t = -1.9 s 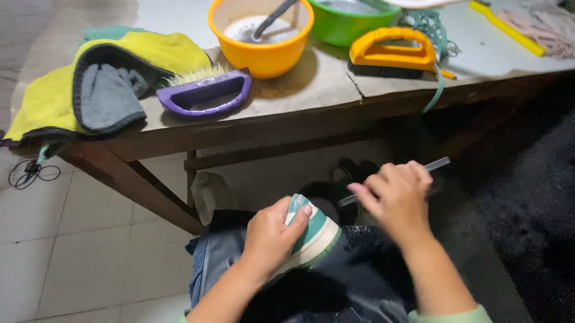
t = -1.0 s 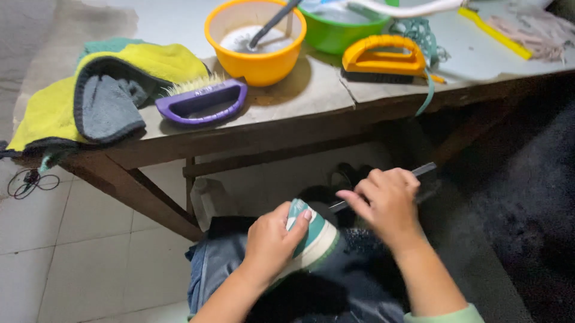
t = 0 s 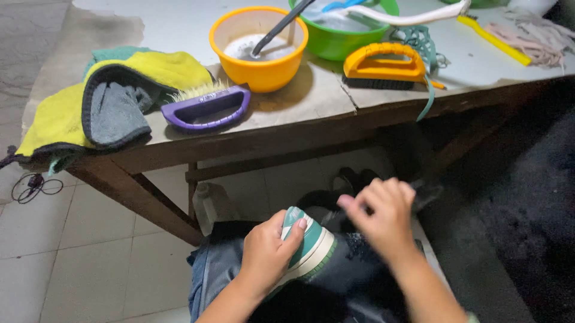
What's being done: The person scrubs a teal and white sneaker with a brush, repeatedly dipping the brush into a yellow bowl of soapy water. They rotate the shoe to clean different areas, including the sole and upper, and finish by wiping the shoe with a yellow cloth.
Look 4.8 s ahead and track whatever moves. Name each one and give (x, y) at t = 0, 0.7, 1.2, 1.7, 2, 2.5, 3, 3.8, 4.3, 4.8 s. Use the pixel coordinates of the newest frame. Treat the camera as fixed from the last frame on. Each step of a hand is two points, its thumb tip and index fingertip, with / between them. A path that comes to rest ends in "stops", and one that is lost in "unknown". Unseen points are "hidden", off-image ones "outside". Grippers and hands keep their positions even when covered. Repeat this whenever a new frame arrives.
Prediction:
teal and white sneaker: (305, 247) (301, 258) (300, 267) (302, 260) (309, 257) (310, 259) (308, 257) (303, 254) (301, 248) (306, 255)
slim black scrubbing brush: (377, 206) (351, 234) (351, 227) (371, 214) (362, 226) (359, 234) (385, 207) (387, 204) (379, 229) (383, 213)
left hand: (301, 221)/(283, 241) (292, 239)/(278, 255) (288, 254)/(276, 267) (293, 242)/(282, 256) (305, 237)/(287, 252) (306, 241)/(285, 256) (300, 236)/(282, 254) (296, 228)/(284, 247) (298, 221)/(290, 238) (299, 233)/(283, 250)
right hand: (341, 203)/(359, 214) (324, 225)/(342, 239) (336, 214)/(354, 231) (336, 208)/(355, 226) (334, 219)/(356, 240) (333, 229)/(355, 248) (359, 198)/(372, 215) (357, 200)/(365, 216) (334, 231)/(353, 256) (366, 201)/(378, 220)

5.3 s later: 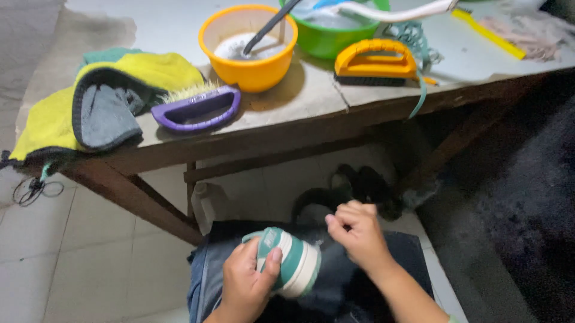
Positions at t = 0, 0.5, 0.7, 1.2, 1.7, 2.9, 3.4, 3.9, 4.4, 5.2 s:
teal and white sneaker: (290, 264) (281, 268) (278, 263) (277, 264) (281, 263) (278, 260) (281, 265) (275, 265) (274, 265) (282, 259)
slim black scrubbing brush: (346, 232) (325, 240) (325, 238) (333, 231) (325, 245) (338, 236) (352, 210) (326, 252) (333, 241) (326, 246)
left hand: (276, 251)/(268, 264) (268, 263)/(269, 255) (262, 259)/(261, 257) (262, 256)/(264, 258) (273, 250)/(264, 265) (271, 249)/(257, 265) (270, 253)/(256, 269) (261, 257)/(256, 268) (259, 254)/(254, 268) (270, 249)/(259, 263)
right hand: (328, 218)/(345, 236) (314, 224)/(332, 243) (316, 225)/(334, 244) (321, 224)/(335, 238) (306, 233)/(329, 250) (307, 231)/(323, 245) (324, 208)/(335, 220) (311, 239)/(323, 248) (321, 228)/(332, 241) (311, 233)/(322, 245)

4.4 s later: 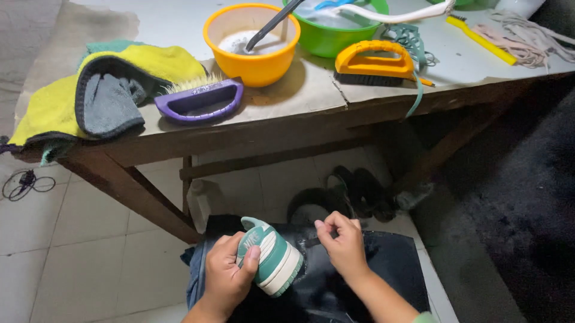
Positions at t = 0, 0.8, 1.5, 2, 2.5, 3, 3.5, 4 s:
teal and white sneaker: (271, 259) (278, 253) (282, 255) (285, 242) (282, 234) (285, 226) (262, 231) (255, 212)
slim black scrubbing brush: (329, 237) (323, 240) (359, 202) (336, 230) (364, 209) (333, 237) (331, 216) (277, 29)
left hand: (256, 248)/(251, 261) (268, 243)/(256, 257) (272, 242)/(256, 257) (280, 226)/(270, 239) (277, 216)/(270, 223) (257, 207)/(267, 181) (235, 222)/(276, 217) (221, 198)/(289, 204)
right hand: (318, 224)/(328, 237) (308, 228)/(319, 240) (332, 200)/(343, 209) (301, 226)/(320, 242) (337, 199)/(350, 202) (306, 237)/(317, 192) (323, 202)/(328, 204) (291, 34)/(270, 35)

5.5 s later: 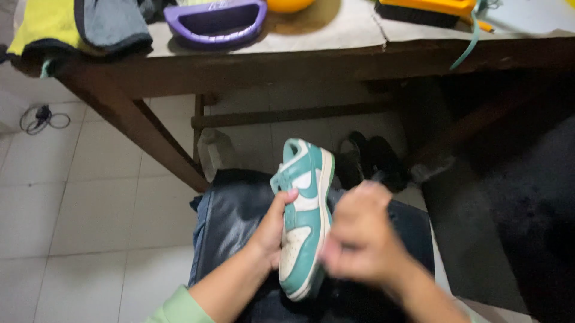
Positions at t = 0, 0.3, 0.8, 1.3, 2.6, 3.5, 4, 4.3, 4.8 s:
slim black scrubbing brush: (340, 248) (334, 252) (331, 251) (325, 255) (330, 256) (364, 227) (353, 238) (364, 225) (345, 250)
left hand: (295, 193)/(315, 203) (299, 194)/(320, 205) (297, 192)/(317, 201) (309, 181)/(323, 202) (300, 189)/(321, 200) (299, 193)/(322, 206) (301, 195)/(322, 206) (302, 195)/(322, 206) (299, 201)/(326, 208)
right hand: (316, 243)/(347, 245) (310, 266)/(327, 268) (303, 264)/(320, 266) (299, 258)/(321, 264) (305, 258)/(325, 265) (339, 227)/(350, 234) (327, 242)/(340, 249) (339, 223)/(350, 233) (320, 247)/(336, 253)

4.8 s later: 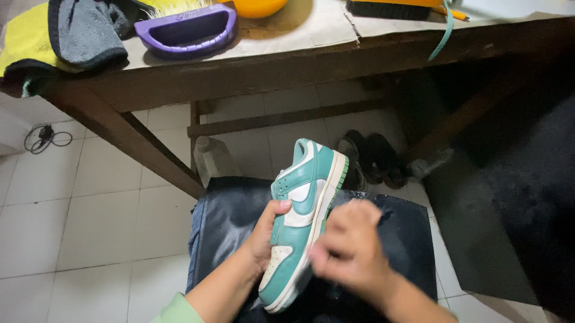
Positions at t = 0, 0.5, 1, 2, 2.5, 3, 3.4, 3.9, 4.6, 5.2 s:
teal and white sneaker: (301, 223) (305, 228) (305, 228) (303, 226) (302, 226) (298, 223) (297, 222) (302, 230) stops
slim black scrubbing brush: (332, 249) (337, 254) (354, 228) (368, 208) (366, 214) (374, 206) (358, 219) (378, 209) (390, 195) (397, 183)
left hand: (289, 203)/(317, 208) (292, 210)/(324, 217) (292, 213)/(320, 216) (289, 211)/(317, 216) (287, 211)/(315, 222) (278, 218)/(305, 216) (276, 215)/(309, 209) (291, 209)/(307, 225) (294, 215)/(335, 225) (299, 203)/(326, 208)
right hand: (307, 248)/(324, 253) (307, 257)/(319, 263) (328, 228)/(342, 237) (335, 213)/(345, 219) (338, 213)/(353, 233) (340, 209)/(351, 224) (324, 223)/(336, 234) (341, 211)/(357, 227) (357, 196)/(369, 209) (359, 179)/(375, 199)

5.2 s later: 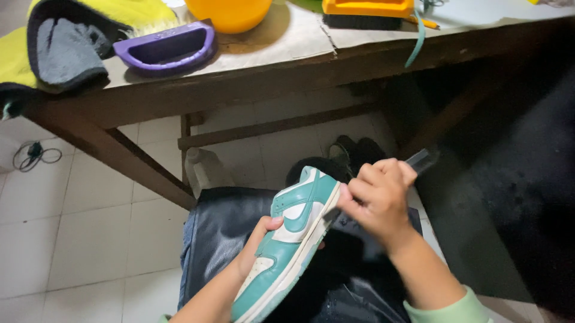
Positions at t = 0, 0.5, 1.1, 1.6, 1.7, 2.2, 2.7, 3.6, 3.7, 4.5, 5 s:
teal and white sneaker: (287, 241) (289, 241) (289, 240) (280, 234) (277, 230) (232, 195) (233, 170) (236, 160) (231, 163) (268, 241) (291, 248)
slim black scrubbing brush: (377, 187) (382, 185) (380, 178) (369, 177) (367, 168) (282, 162) outside outside outside (335, 195) (360, 212)
left hand: (285, 211)/(312, 214) (285, 219)/(318, 231) (286, 222)/(310, 231) (271, 216)/(314, 214) (268, 211)/(310, 209) (207, 183)/(266, 176) (205, 166)/(262, 158) (209, 161)/(259, 155) (205, 162)/(257, 154) (254, 223)/(301, 234) (284, 235)/(319, 235)
right hand: (341, 185)/(358, 203) (350, 186)/(359, 200) (349, 175)/(360, 190) (334, 174)/(348, 193) (335, 163)/(348, 184) (285, 174)/(271, 167) outside outside outside (295, 203)/(321, 218) (325, 213)/(339, 229)

